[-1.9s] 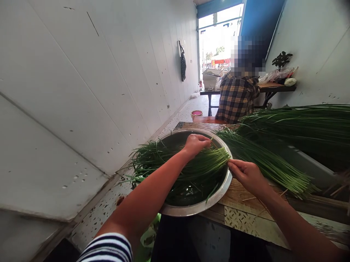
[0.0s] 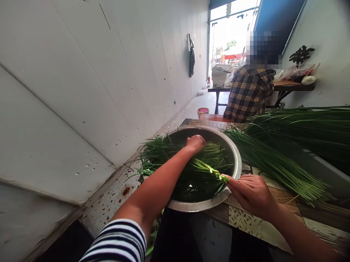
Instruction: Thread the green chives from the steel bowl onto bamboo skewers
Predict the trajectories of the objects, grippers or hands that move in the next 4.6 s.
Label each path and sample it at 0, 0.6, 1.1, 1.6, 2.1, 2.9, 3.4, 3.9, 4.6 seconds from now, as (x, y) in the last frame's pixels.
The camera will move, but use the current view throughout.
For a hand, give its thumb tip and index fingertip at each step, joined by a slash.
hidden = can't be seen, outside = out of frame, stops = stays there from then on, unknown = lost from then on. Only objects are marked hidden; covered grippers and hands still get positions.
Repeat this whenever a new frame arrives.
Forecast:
bamboo skewer threaded with green chives: (211, 170) (226, 154) (227, 154) (227, 155) (228, 156) (210, 172) (217, 165) (228, 154) (229, 155)
small handful of green chives: (203, 149) (210, 147) stops
left hand: (204, 146)/(206, 145) (216, 140)/(217, 139) (217, 140)/(218, 142) (217, 141)/(219, 140) (221, 146)/(223, 144) (210, 145)/(211, 143) (215, 146)/(217, 145) (218, 141)/(221, 142) (218, 141)/(221, 141)
right hand: (230, 186)/(218, 177) (236, 165)/(229, 167) (236, 166)/(229, 165) (236, 165)/(229, 165) (237, 164)/(231, 170) (228, 188)/(219, 179) (232, 177)/(225, 172) (237, 165)/(230, 165) (237, 165)/(230, 166)

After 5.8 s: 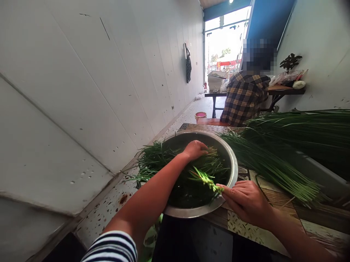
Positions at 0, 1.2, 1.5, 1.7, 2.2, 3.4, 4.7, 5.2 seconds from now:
bamboo skewer threaded with green chives: (207, 180) (223, 158) stops
left hand: (208, 153)/(208, 150) (212, 143)/(212, 143) (216, 143)/(214, 144) (216, 145)/(215, 144) (215, 144)/(215, 142) (216, 144)/(216, 143) stops
right hand: (225, 194)/(215, 188) (233, 168)/(227, 168) stops

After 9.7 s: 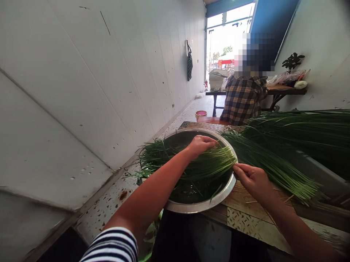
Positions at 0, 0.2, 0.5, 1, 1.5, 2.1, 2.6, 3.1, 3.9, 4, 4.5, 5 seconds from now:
bamboo skewer threaded with green chives: (226, 156) (226, 156) (226, 156) (226, 157) (227, 156) (207, 176) (208, 176) (223, 158) stops
left hand: (217, 143)/(218, 144) (217, 143)/(218, 144) (217, 143)/(219, 144) (217, 144)/(218, 143) (220, 149)/(222, 148) (206, 151)/(207, 150) (208, 158)/(211, 156) (211, 149)/(212, 148) (217, 144)/(217, 145) stops
right hand: (233, 167)/(227, 167) (233, 167)/(227, 167) (233, 168)/(227, 168) (234, 168)/(227, 170) (233, 167)/(228, 171) (225, 192)/(215, 186) (226, 191)/(217, 186) (233, 171)/(227, 172) (234, 168)/(227, 169) stops

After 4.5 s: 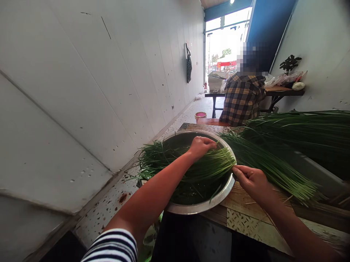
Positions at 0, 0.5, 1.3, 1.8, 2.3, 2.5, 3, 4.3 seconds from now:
bamboo skewer threaded with green chives: (224, 157) (224, 158) (226, 156) (208, 177) (208, 176) (214, 168) (223, 156) (223, 157)
left hand: (217, 146)/(217, 145) (217, 146)/(217, 144) (217, 149)/(218, 149) (206, 154)/(209, 155) (211, 157)/(213, 156) (209, 149)/(211, 150) (215, 144)/(214, 145) (217, 144)/(215, 145)
right hand: (233, 169)/(226, 170) (232, 168)/(226, 170) (233, 169)/(227, 173) (224, 191)/(214, 187) (224, 192)/(217, 190) (228, 181)/(223, 179) (232, 168)/(228, 174) (231, 169)/(226, 172)

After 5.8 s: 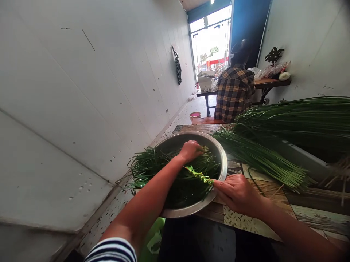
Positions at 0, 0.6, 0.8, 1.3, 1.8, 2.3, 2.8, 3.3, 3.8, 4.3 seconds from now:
bamboo skewer threaded with green chives: (200, 175) (215, 156) (214, 156) (214, 155) (214, 155) (214, 154) (214, 155) (215, 154) (215, 155) (202, 171)
left hand: (203, 154)/(204, 153) (202, 145)/(203, 145) (200, 145)/(203, 145) (198, 145)/(201, 145) (200, 146)/(201, 144) (204, 147)/(205, 145) (205, 145)/(206, 144) (205, 146)/(205, 144) (207, 148)/(207, 145) (200, 151)/(201, 150)
right hand: (217, 187)/(213, 189) (223, 166)/(223, 175) (223, 166)/(224, 176) (223, 166)/(224, 176) (223, 166)/(224, 176) (222, 165)/(223, 175) (222, 166)/(222, 175) (222, 166)/(225, 176) (223, 165)/(225, 176) (218, 186)/(213, 186)

